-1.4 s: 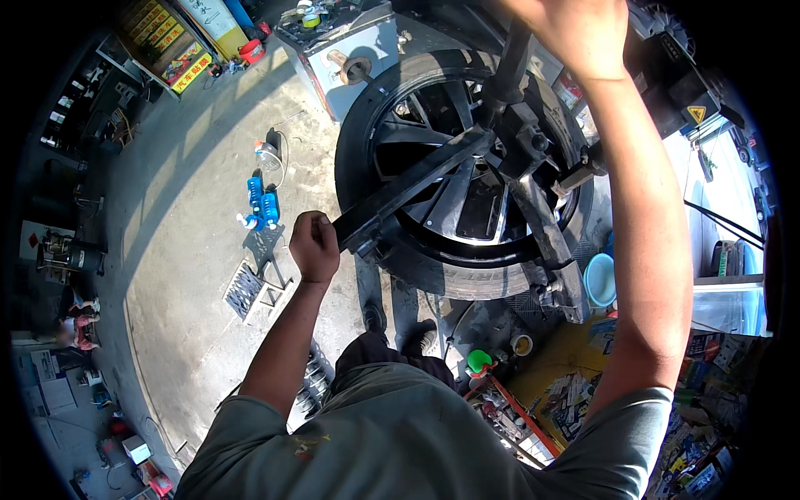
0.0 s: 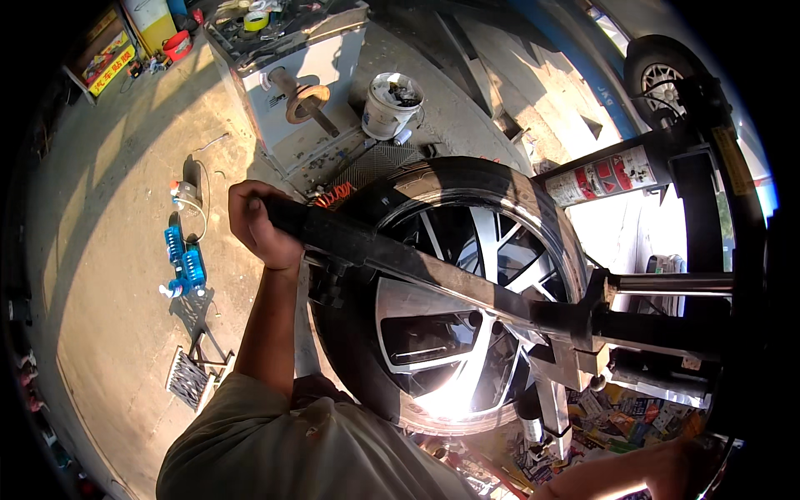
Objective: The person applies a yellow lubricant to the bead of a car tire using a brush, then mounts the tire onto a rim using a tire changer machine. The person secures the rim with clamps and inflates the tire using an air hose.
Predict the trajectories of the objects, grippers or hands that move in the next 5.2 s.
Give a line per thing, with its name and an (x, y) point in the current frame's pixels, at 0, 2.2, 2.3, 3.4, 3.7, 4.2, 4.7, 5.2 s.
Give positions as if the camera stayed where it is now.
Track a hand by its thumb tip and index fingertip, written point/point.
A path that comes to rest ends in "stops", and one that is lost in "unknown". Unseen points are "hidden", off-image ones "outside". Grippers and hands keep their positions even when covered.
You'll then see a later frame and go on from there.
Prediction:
black metal bead press bar: (406, 265) (551, 463) (554, 462) (631, 354) (615, 309) (631, 344) (631, 344) hidden
tire changer helper arm with control handle: hidden (634, 484) (636, 488) (725, 431) (726, 440) hidden hidden hidden
left hand: (247, 211)/(263, 201) (249, 134)/(259, 148) (253, 131)/(263, 144) (404, 55)/(380, 89) (420, 49)/(389, 60) (249, 291)/(249, 301) (244, 425)/(247, 428) (252, 412)/(253, 413)

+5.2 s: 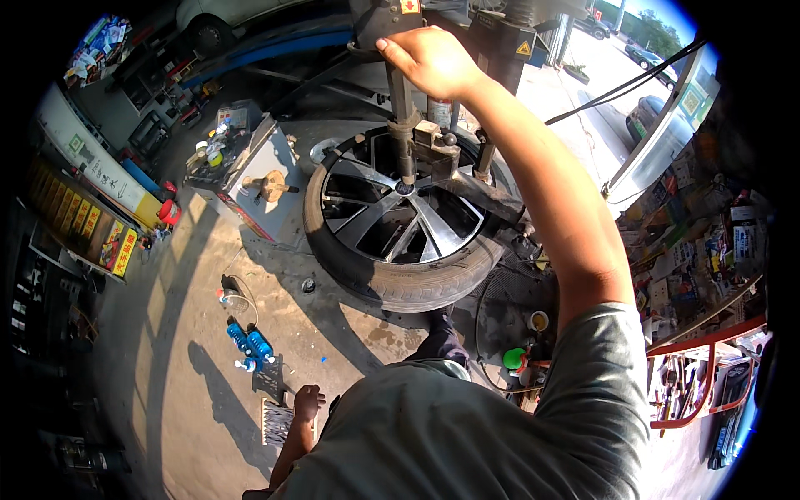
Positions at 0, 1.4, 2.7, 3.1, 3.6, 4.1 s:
tire changer helper arm with control handle: (390, 27) (393, 34) (420, 26) (389, 59) (240, 51) (248, 49)
left hand: (316, 386)/(319, 389) (286, 378)/(287, 382) (396, 2)/outside (370, 3)/outside (174, 156)/(189, 138) (234, 143)/(222, 131)
right hand: (378, 47)/(401, 58) outside outside (307, 3)/(325, 2) (527, 108)/(526, 112) (499, 246)/(500, 260)

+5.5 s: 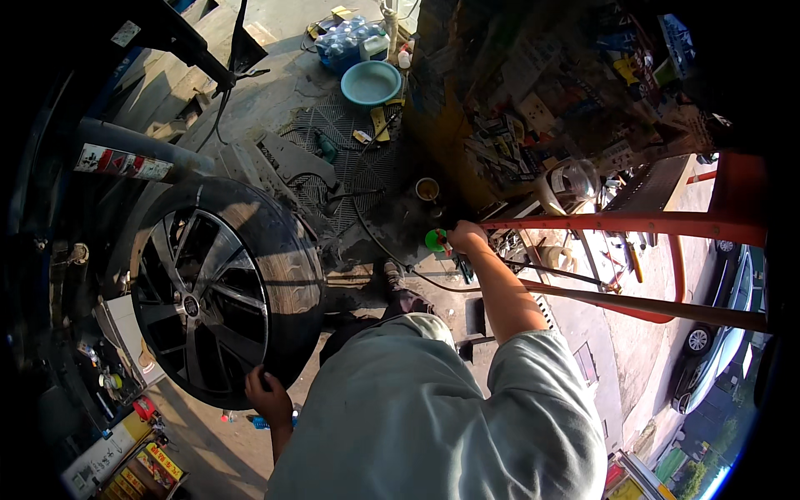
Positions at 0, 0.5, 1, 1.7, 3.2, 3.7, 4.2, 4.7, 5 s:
long tan air hose with coupler: (600, 301) (566, 352) (445, 403) (483, 410) (465, 362) (564, 363) (471, 376) (485, 403) (510, 386)
digital tire inflator gauge with short black hose: hidden (511, 268) (511, 268) (511, 268) (511, 268) (511, 268) (511, 268) (519, 259) (521, 286)
left hand: (266, 375)/(262, 367) (288, 334)/(288, 324) (392, 359)/(404, 345) (481, 416)/(481, 410) (435, 370)/(426, 365) (514, 420)/(522, 419) (505, 331)/(504, 320) (577, 265)/(573, 258) (590, 293)/(578, 292)
right hand: (448, 234)/(456, 236) (450, 315)/(449, 313) (468, 473)/(474, 470) (470, 444)/(493, 415) (648, 433)/(650, 431) (511, 425)/(505, 410) (545, 402)/(529, 402) (533, 389)/(520, 388) (528, 370)/(518, 365)

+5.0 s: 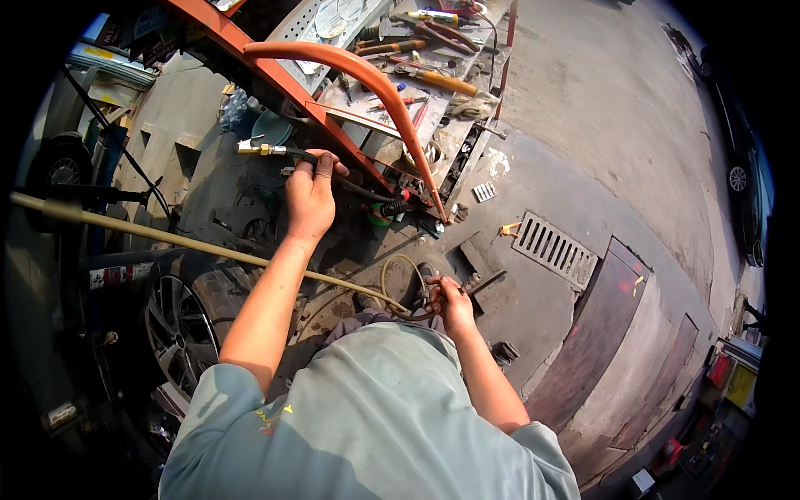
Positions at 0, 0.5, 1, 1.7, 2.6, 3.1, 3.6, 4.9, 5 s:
long tan air hose with coupler: (381, 300) (315, 182) (219, 363) (285, 426) (310, 437) (329, 463) (303, 450) (250, 478) (257, 462)
digital tire inflator gauge with short black hose: (381, 200) (438, 192) (350, 317) (278, 414) (290, 431) (272, 450) (267, 459) (255, 499) (266, 482)
left hand: (328, 154)/(335, 162) (379, 336)/(373, 301) (301, 401)/(263, 382) (202, 491)/(219, 499) (262, 476)/(261, 465) (250, 484)/(250, 475) (244, 490)/(244, 481) outside outside
right hand: (443, 279)/(431, 279) (383, 284)/(381, 270) (292, 409)/(310, 393) (288, 439)/(285, 420) (274, 450)/(278, 436) (279, 455)/(274, 444) (279, 462)/(273, 451) (254, 499)/(266, 488) (248, 481)/(268, 474)

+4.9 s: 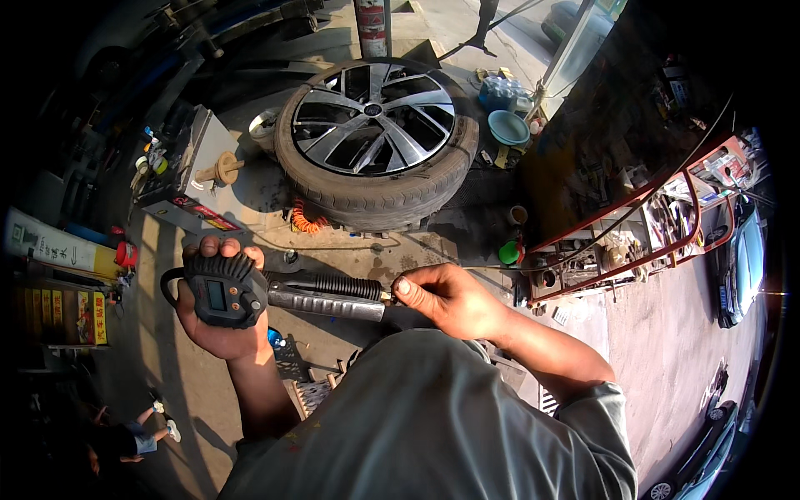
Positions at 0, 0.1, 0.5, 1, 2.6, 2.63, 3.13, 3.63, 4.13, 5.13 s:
long tan air hose with coupler: (550, 265) (546, 264) (555, 284) (532, 205) (534, 152) (534, 153) (529, 152) (530, 153) (531, 151) (539, 161)
digital tire inflator gauge with short black hose: (231, 291) (270, 291) (348, 279) (394, 197) (442, 136) (442, 137) (443, 134) (438, 138) (436, 137) (447, 135)
left hand: (183, 290)/(198, 251) (219, 285)/(238, 249) (189, 227)/(201, 234) (211, 46)/(187, 57) (395, 77)/(386, 78) (395, 77)/(386, 79) (394, 76)/(385, 78) (394, 79)/(379, 86) (393, 82)/(381, 87) (402, 75)/(385, 80)
right hand: (394, 291)/(390, 297) (402, 263)/(386, 288) (425, 304)/(435, 279) (450, 229)/(445, 222) (483, 153)/(471, 161) (483, 154)/(471, 162) (484, 150)/(471, 160) (481, 150)/(468, 159) (480, 148)/(472, 155) (468, 151)/(477, 154)

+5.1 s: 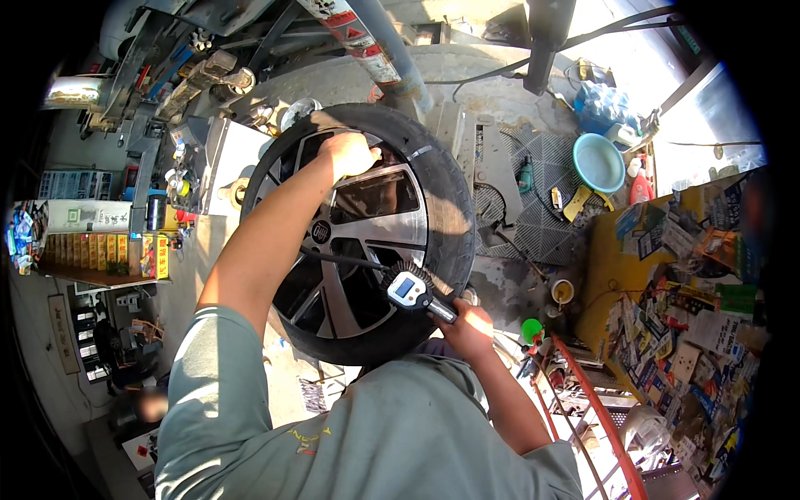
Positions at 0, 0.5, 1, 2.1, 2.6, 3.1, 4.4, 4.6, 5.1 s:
car tire on black and silver alloy rim: (348, 232) (340, 242) (337, 239) (332, 236) (371, 218) (366, 223) (340, 240) stops
long tan air hose with coupler: (531, 356) (533, 394) (481, 390) (489, 377) (467, 397) (466, 389) (476, 389) (454, 414) (453, 409)
digital tire inflator gauge with short black hose: (409, 287) (418, 276) (445, 252) (464, 258) (484, 260) (492, 256) (444, 259) (437, 283) (450, 277)
left hand: (378, 152)/(356, 156) (251, 176)/(247, 171) (316, 383)/(326, 387) (269, 269)/(256, 259) (278, 266)/(289, 257) (285, 264)/(296, 257) (365, 412)/(370, 414) (366, 435)/(371, 439) (259, 311)/(244, 293)
right hand: (431, 316)/(452, 314) (433, 311)/(453, 312) (446, 295)/(471, 298) (461, 298)/(480, 307) (466, 299)/(485, 312) (474, 291)/(486, 311) (455, 288)/(464, 320) (444, 302)/(451, 334) (457, 307)/(461, 333)

